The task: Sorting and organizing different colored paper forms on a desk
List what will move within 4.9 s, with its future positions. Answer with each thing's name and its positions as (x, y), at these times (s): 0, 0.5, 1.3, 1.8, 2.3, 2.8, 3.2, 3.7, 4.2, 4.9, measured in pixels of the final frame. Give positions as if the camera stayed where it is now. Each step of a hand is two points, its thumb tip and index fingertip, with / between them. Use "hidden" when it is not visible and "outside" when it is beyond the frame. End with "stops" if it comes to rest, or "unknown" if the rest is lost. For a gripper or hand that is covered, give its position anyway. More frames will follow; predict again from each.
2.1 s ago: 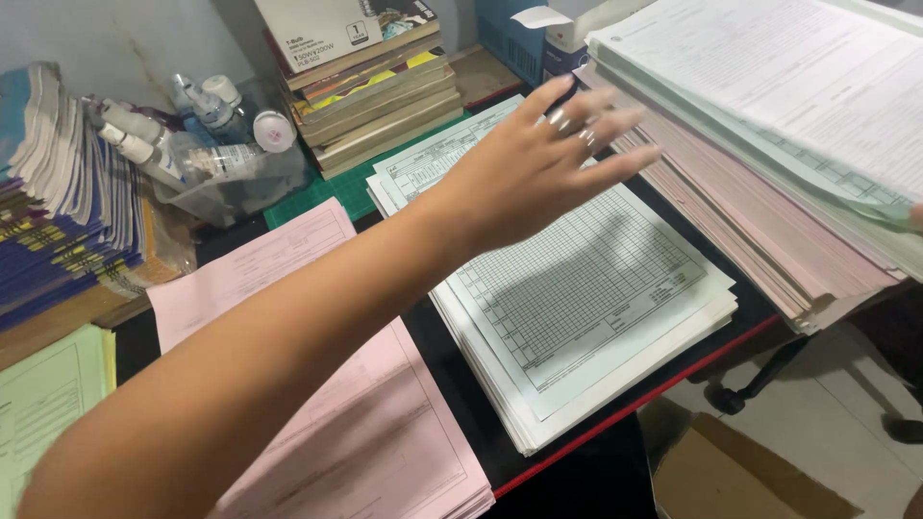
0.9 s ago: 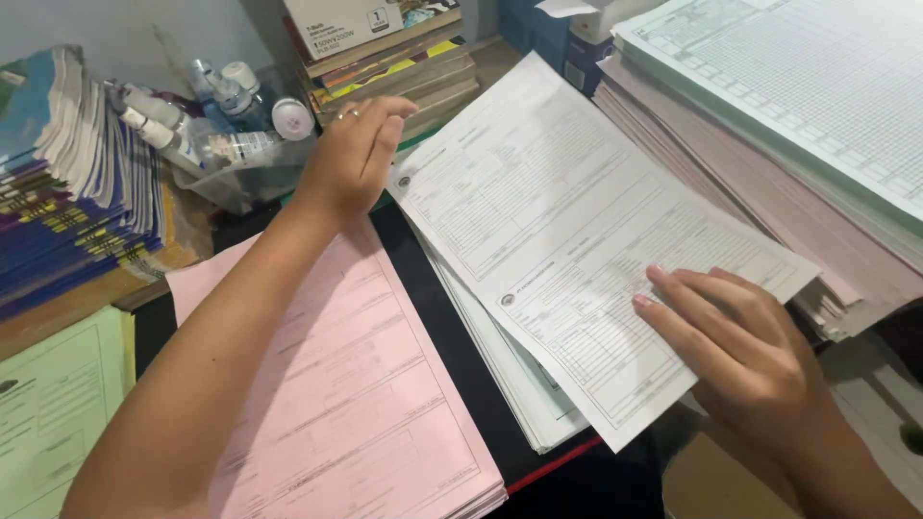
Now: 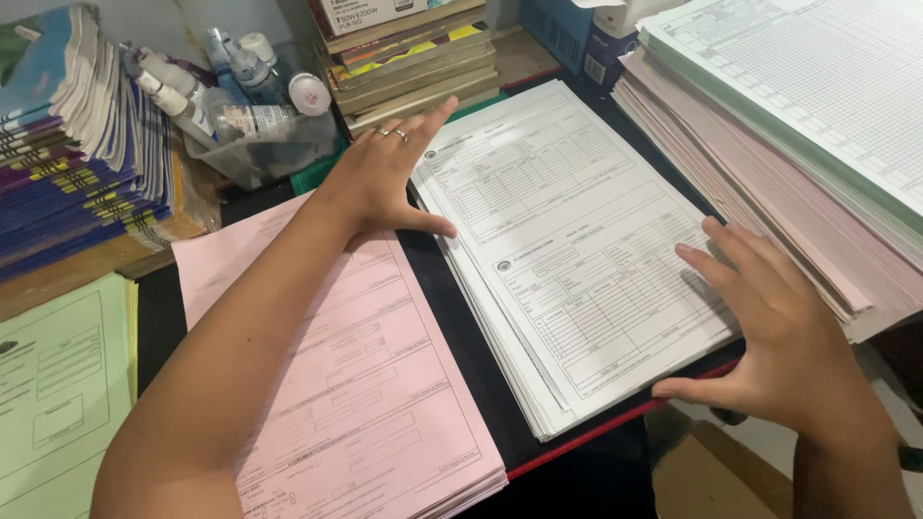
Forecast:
pale blue grid form: (829, 89) (829, 89) (829, 89) (829, 89) (829, 89) outside (886, 117) (622, 235) (597, 220) (585, 226)
left hand: (456, 241)/(452, 101) (453, 248)/(468, 98) (452, 251)/(458, 110) (454, 250)/(462, 116) (519, 248)/(539, 108) (765, 102)/(759, 119) (660, 104)/(685, 133) (495, 220)/(503, 238) (471, 216)/(484, 236) (450, 251)/(501, 83)
right hand: (657, 396)/(681, 253) (649, 392)/(676, 237) (655, 335)/(682, 231) (655, 334)/(682, 248) (673, 335)/(692, 258) (677, 327)/(698, 266) (689, 317)/(712, 264) (754, 323)/(828, 326) (772, 323)/(770, 301) (667, 310)/(704, 224)

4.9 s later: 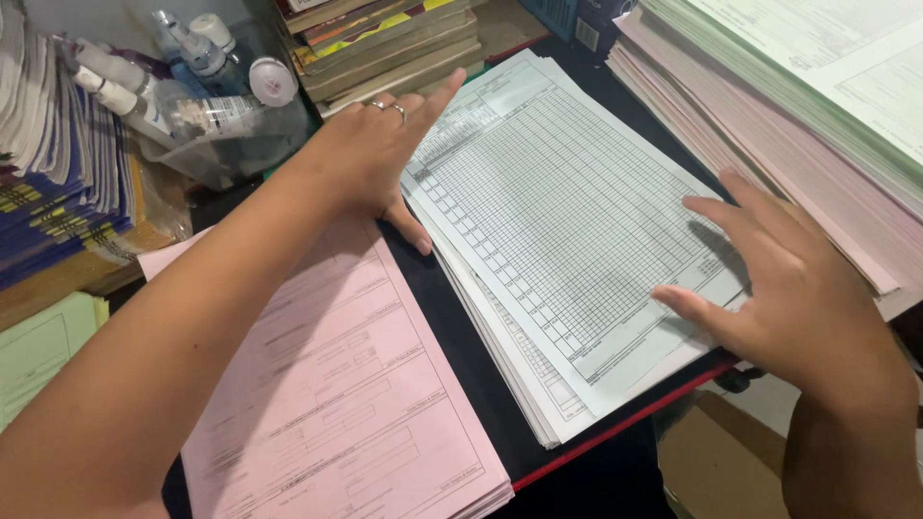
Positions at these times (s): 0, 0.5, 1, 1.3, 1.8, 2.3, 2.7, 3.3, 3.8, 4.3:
pale blue grid form: (565, 228) (546, 235) (542, 235) (539, 236) (589, 243) stops
light green two-part form: (836, 46) (836, 46) (836, 46) (836, 46) (836, 46) (836, 46) outside (375, 399) outside outside
left hand: (425, 260)/(455, 73) (419, 267)/(449, 81) (425, 269)/(443, 82) (426, 268)/(439, 84) (530, 213)/(539, 99) (764, 104)/(877, 30) (772, 86)/(791, 85) (262, 414)/(255, 370) outside outside
right hand: (660, 299)/(687, 202) (640, 289)/(654, 202) (654, 390)/(642, 224) (650, 382)/(644, 228) (691, 378)/(671, 243) (695, 371)/(682, 252) (701, 361)/(678, 254) (612, 344)/(586, 305) outside outside

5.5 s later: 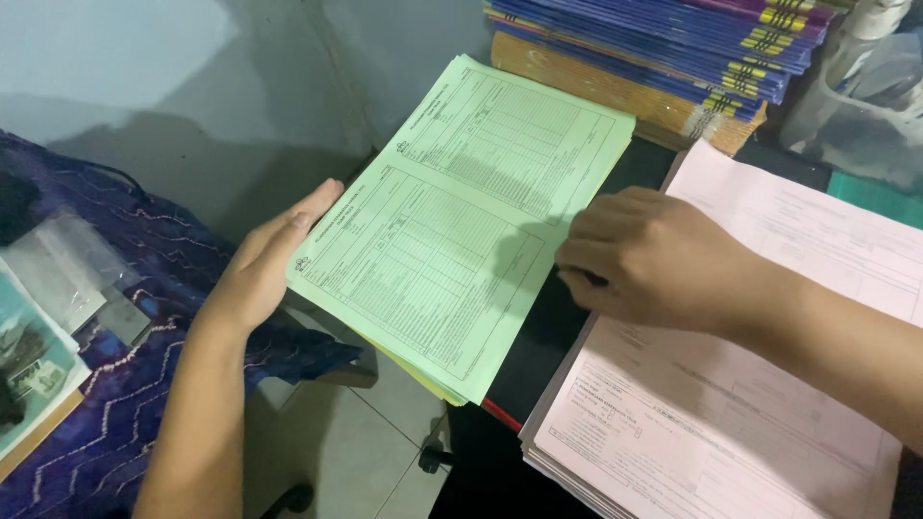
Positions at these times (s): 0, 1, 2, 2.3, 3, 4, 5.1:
left hand: (304, 214)/(331, 187) (298, 199)/(321, 171) (466, 142)/(466, 75) (618, 341)/(625, 317) (658, 250)/(617, 252) (656, 252)/(617, 256) (671, 249)/(683, 233)
right hand: (564, 262)/(589, 273) (545, 321)/(553, 311) (638, 232)/(636, 210) (691, 375)/(698, 334) (912, 364)/outside outside outside

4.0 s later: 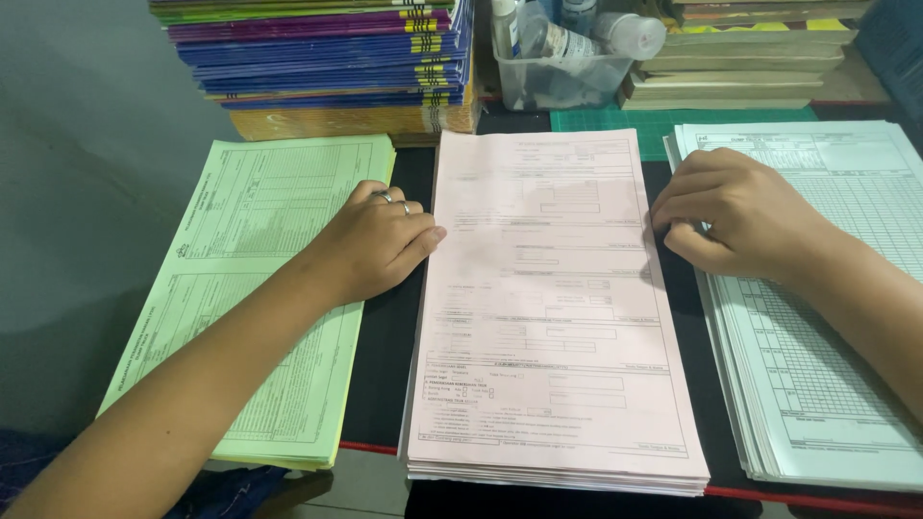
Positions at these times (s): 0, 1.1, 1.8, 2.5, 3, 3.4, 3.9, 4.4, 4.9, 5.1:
left hand: (438, 231)/(419, 249) (439, 224)/(445, 207) (442, 240)/(452, 189) (444, 242)/(458, 190) (446, 248)/(464, 186) (452, 270)/(463, 188) (452, 261)/(466, 195) (455, 255)/(469, 199) (436, 244)/(457, 217) (483, 426)/(482, 247)
right hand: (673, 219)/(658, 230) (678, 212)/(668, 219) (681, 214)/(680, 226) (679, 214)/(671, 223) (679, 214)/(672, 225) (684, 212)/(672, 235) (691, 214)/(689, 243) (693, 208)/(683, 237) (722, 267)/(708, 260) (697, 420)/(672, 289)

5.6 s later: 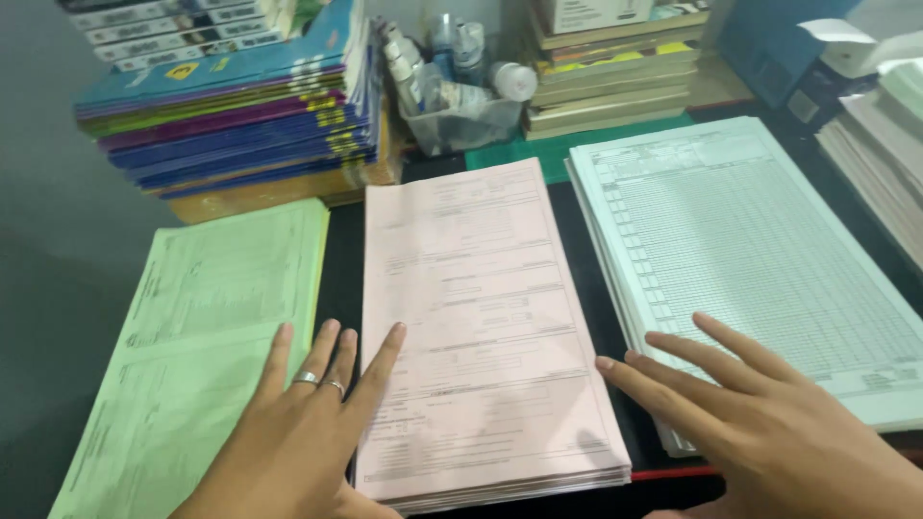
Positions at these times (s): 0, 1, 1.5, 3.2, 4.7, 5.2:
white form with wide boxes: (909, 79) (909, 79) outside outside (728, 282) (729, 287)
left hand: outside/(398, 337) outside outside (832, 138)/(899, 144) (576, 236)/(671, 114) (572, 245)/(659, 127)
right hand: outside/(601, 368) (862, 454)/outside (865, 450)/outside outside (804, 481)/(844, 309) (802, 483)/(851, 309)

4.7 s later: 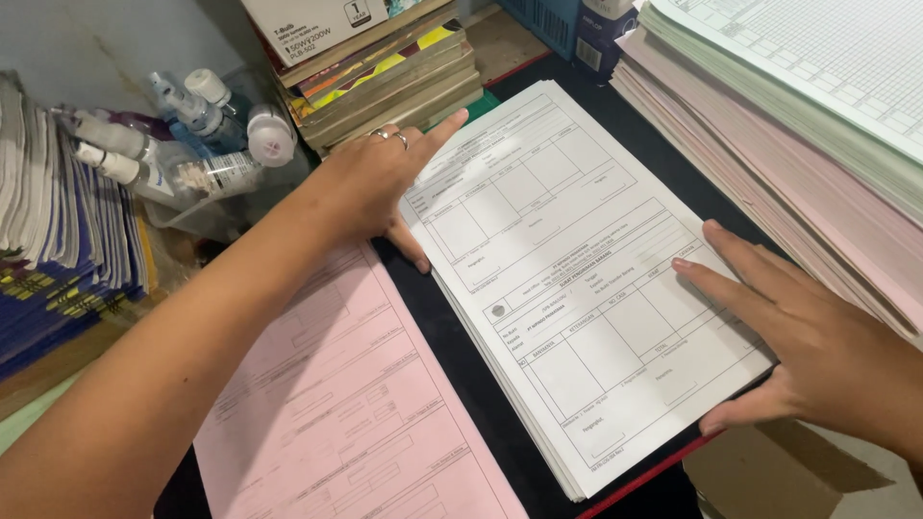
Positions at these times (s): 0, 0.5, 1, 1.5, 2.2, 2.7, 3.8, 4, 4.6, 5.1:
pale blue grid form: (829, 50) (829, 50) (829, 50) outside outside (796, 212) (577, 268) (579, 262) (583, 268) (574, 267)
left hand: (421, 273)/(457, 110) (422, 281)/(454, 126) (736, 140)/(806, 125) (785, 93)/(830, 83) (790, 82)/(784, 94) (606, 132)/(584, 154) (417, 254)/(423, 102) (419, 253)/(431, 102) (421, 261)/(434, 114) (420, 257)/(418, 105)
right hand: (711, 437)/(684, 265) (708, 450)/(688, 270) (736, 449)/(727, 303) (743, 434)/(728, 304) (746, 419)/(737, 305) (840, 311)/(840, 325) (676, 419)/(676, 352) (691, 439)/(691, 267) (699, 423)/(685, 250) (697, 419)/(674, 256)

